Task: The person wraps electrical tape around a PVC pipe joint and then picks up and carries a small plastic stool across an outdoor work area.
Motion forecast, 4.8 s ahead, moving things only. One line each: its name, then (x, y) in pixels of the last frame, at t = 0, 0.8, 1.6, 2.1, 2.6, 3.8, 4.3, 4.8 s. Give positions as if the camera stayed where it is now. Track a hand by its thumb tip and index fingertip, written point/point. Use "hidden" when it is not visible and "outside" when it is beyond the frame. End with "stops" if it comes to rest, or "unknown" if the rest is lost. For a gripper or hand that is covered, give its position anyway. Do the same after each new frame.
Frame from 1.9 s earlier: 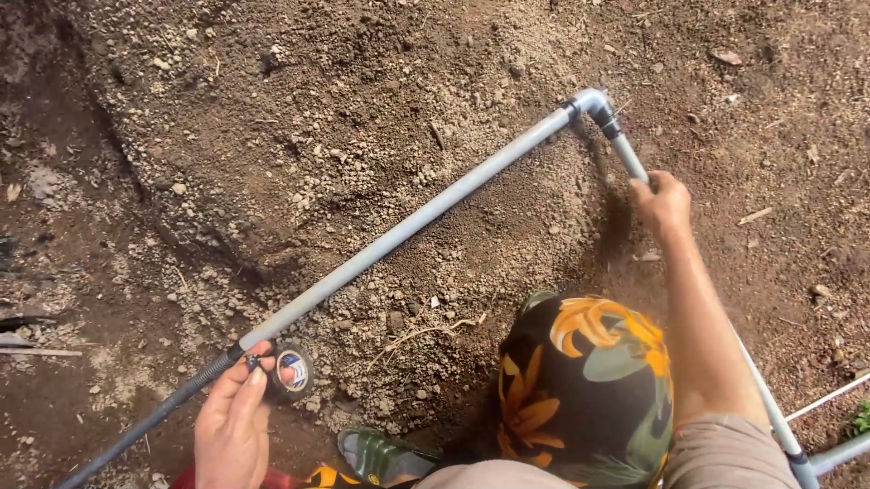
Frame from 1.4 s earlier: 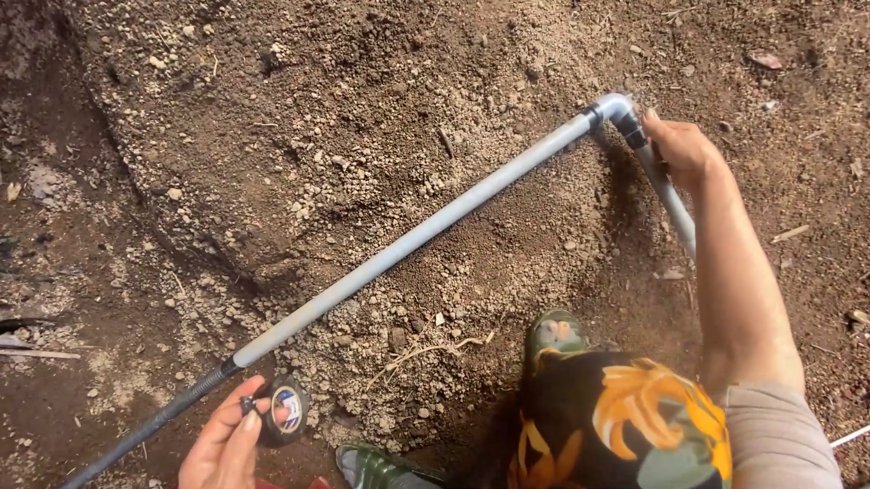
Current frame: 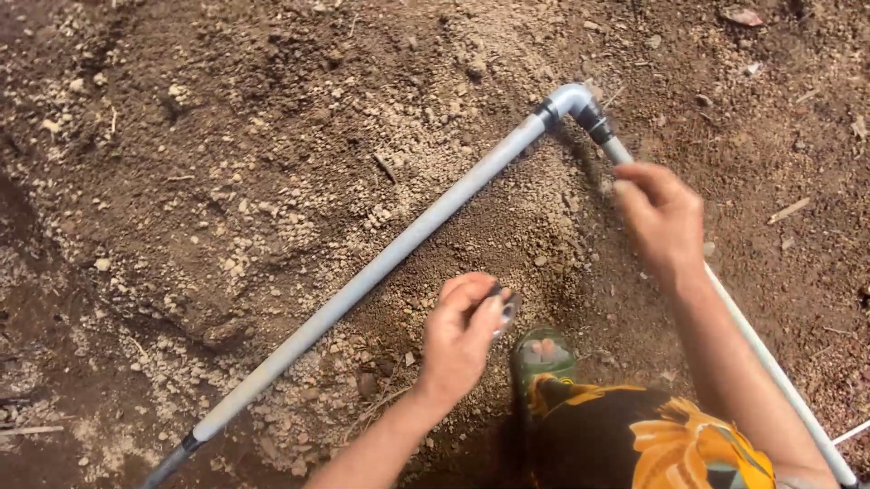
black electrical tape roll: (503, 311) (498, 286) (524, 274) (541, 247) (561, 211) (564, 166) (635, 110) (726, 36)
grey PVC pipe with elbow joint: (405, 244) (409, 239) (409, 239) (405, 245) (421, 226) (422, 220) (427, 213) (514, 129)
left hand: (493, 307)/(502, 299) (509, 291)/(510, 266) (545, 281)/(552, 250) (550, 222)/(553, 218) (577, 163)/(576, 161) (591, 154)/(584, 141) (651, 149)/(693, 89) (757, 53)/outside
right hand: (626, 191)/(617, 173) (519, 278)/(513, 273) (577, 243)/(567, 240) (608, 146)/(603, 136) (640, 150)/(620, 133) (629, 146)/(616, 114) (620, 138)/(609, 112) (629, 118)/(631, 121)

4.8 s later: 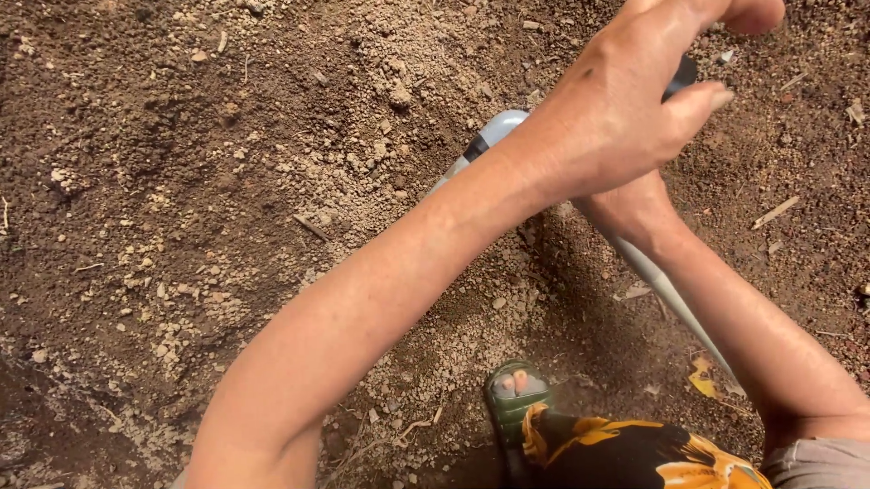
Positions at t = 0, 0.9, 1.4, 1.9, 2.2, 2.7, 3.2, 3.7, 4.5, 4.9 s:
black electrical tape roll: (678, 76) (558, 116) (535, 123) (523, 200) (515, 239) (518, 321) (685, 171) (648, 108) (554, 131) (544, 158)
grey PVC pipe with elbow joint: (455, 168) (361, 295) (362, 297) (359, 301) (355, 309) (356, 303) (346, 311) (356, 301) stops
left hand: (718, 95)/(773, 13) (536, 217)/(544, 195) (560, 172)/(556, 158) (538, 208)/(542, 188) (529, 236)/(528, 224) (518, 337)/(531, 274) (700, 214)/(708, 135) (535, 229)/(525, 195) (549, 194)/(554, 168) (552, 191)/(548, 160)
right hand: (583, 150)/(585, 155) (558, 138)/(565, 157) (563, 143)/(578, 163) (569, 222)/(559, 181) (575, 232)/(561, 206) (564, 225)/(556, 196) (579, 185)/(591, 123) (592, 141)/(581, 141) (558, 152)/(556, 175) (566, 157)/(564, 177)

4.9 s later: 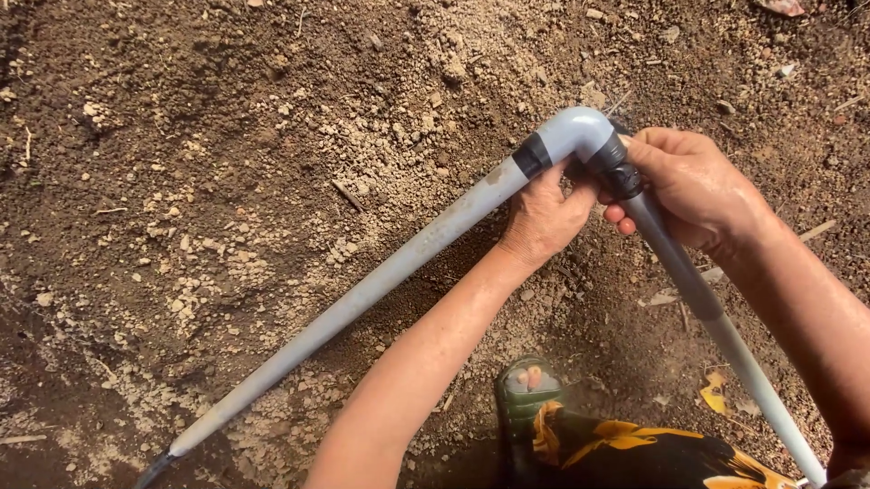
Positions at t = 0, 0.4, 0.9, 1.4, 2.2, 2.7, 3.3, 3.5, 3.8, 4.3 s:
black electrical tape roll: (598, 143) (562, 217) (584, 214) (581, 184) (559, 210) (552, 233) (552, 228) (552, 221) stops
left hand: (602, 177)/(604, 144) (570, 227)/(585, 171) (583, 203)/(585, 190) (607, 201)/(590, 161) (580, 216)/(581, 201) (590, 244)/(564, 192) (578, 229)/(566, 197) (565, 224)/(563, 198) (565, 224)/(564, 206) (558, 226)/(563, 219)
right hand: (621, 144)/(616, 164) (627, 133)/(606, 166) (594, 195)/(594, 188) (606, 201)/(602, 195) (600, 201)/(596, 193) (599, 206)/(593, 174) (586, 209)/(575, 107) (586, 212)/(573, 108) (585, 210)/(575, 113) (578, 207)/(576, 132)

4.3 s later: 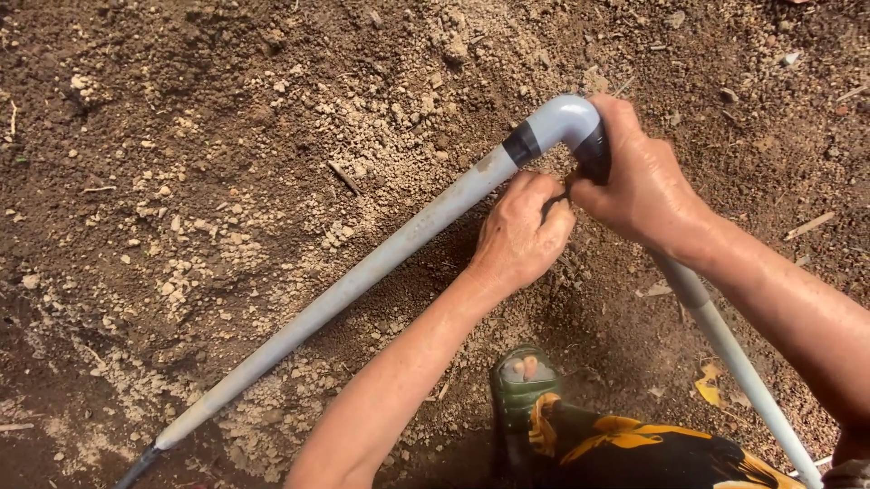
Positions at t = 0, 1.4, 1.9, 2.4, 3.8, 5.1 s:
black electrical tape roll: (551, 206) (525, 221) (404, 392) outside hidden (133, 322)
grey PVC pipe with elbow joint: (378, 264) (355, 280) (356, 282) (355, 268) (377, 238) (372, 270)
left hand: (560, 212)/(564, 207) (538, 231)/(541, 231) (414, 379)/(416, 394) outside/(308, 488) (178, 411)/(185, 403) (588, 186)/(571, 155)
right hand: (581, 194)/(580, 116) (561, 194)/(568, 217) (599, 176)/(589, 156) (614, 146)/(617, 132) (606, 156)/(617, 139) (624, 199)/(625, 186)

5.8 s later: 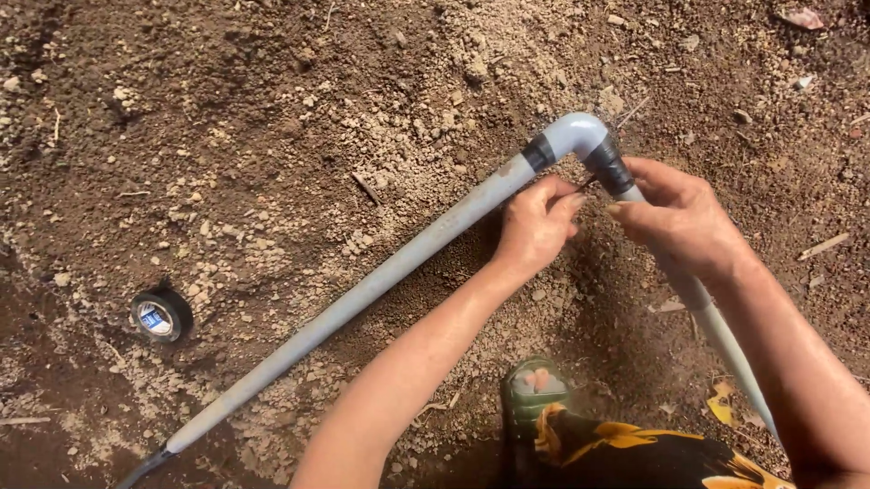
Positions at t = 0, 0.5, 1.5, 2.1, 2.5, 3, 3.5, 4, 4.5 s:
left hand: (581, 204)/(583, 205) (602, 182)/(608, 174) (587, 200)/(585, 185) (608, 179)/(601, 169) (605, 166)/(597, 158) (610, 157)/(603, 162) (617, 163)/(608, 165) (623, 171)/(619, 172) (661, 175)/(654, 163)
right hand: (623, 215)/(609, 169) (633, 217)/(613, 180) (628, 173)/(616, 183) (623, 175)/(612, 178) (651, 148)/(647, 142) (649, 150)/(628, 130) (632, 158)/(622, 155) (620, 147)/(610, 144) (765, 58)/(752, 67)

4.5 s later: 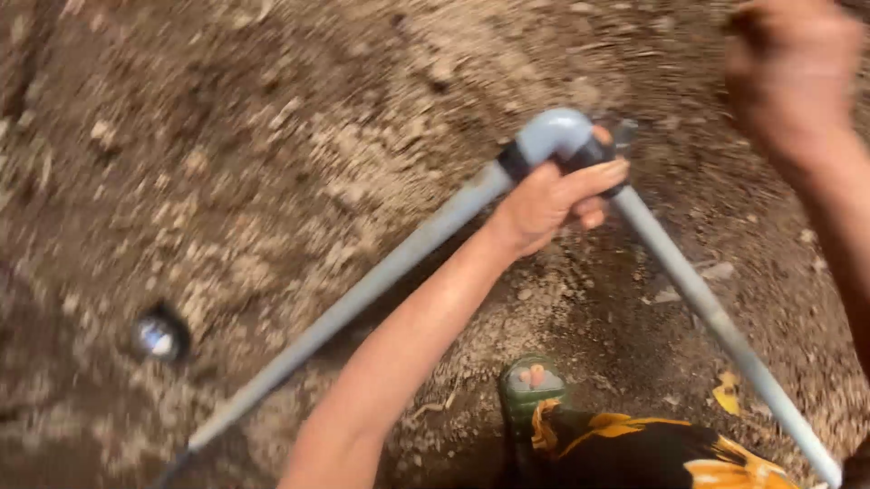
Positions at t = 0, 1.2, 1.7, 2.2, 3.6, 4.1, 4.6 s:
black electrical tape roll: (160, 336) (160, 336) (160, 336) (160, 336) (192, 354) hidden hidden
grey PVC pipe with elbow joint: (374, 283) (355, 292) (365, 276) (320, 316) stops
left hand: (612, 175)/(605, 164) (581, 186)/(569, 176) (412, 412)/(425, 387) unknown
right hand: (721, 45)/(710, 55) (593, 176)/(586, 173) (597, 208)/(594, 196) (491, 304)/(488, 285) (190, 396)/(198, 380) unknown

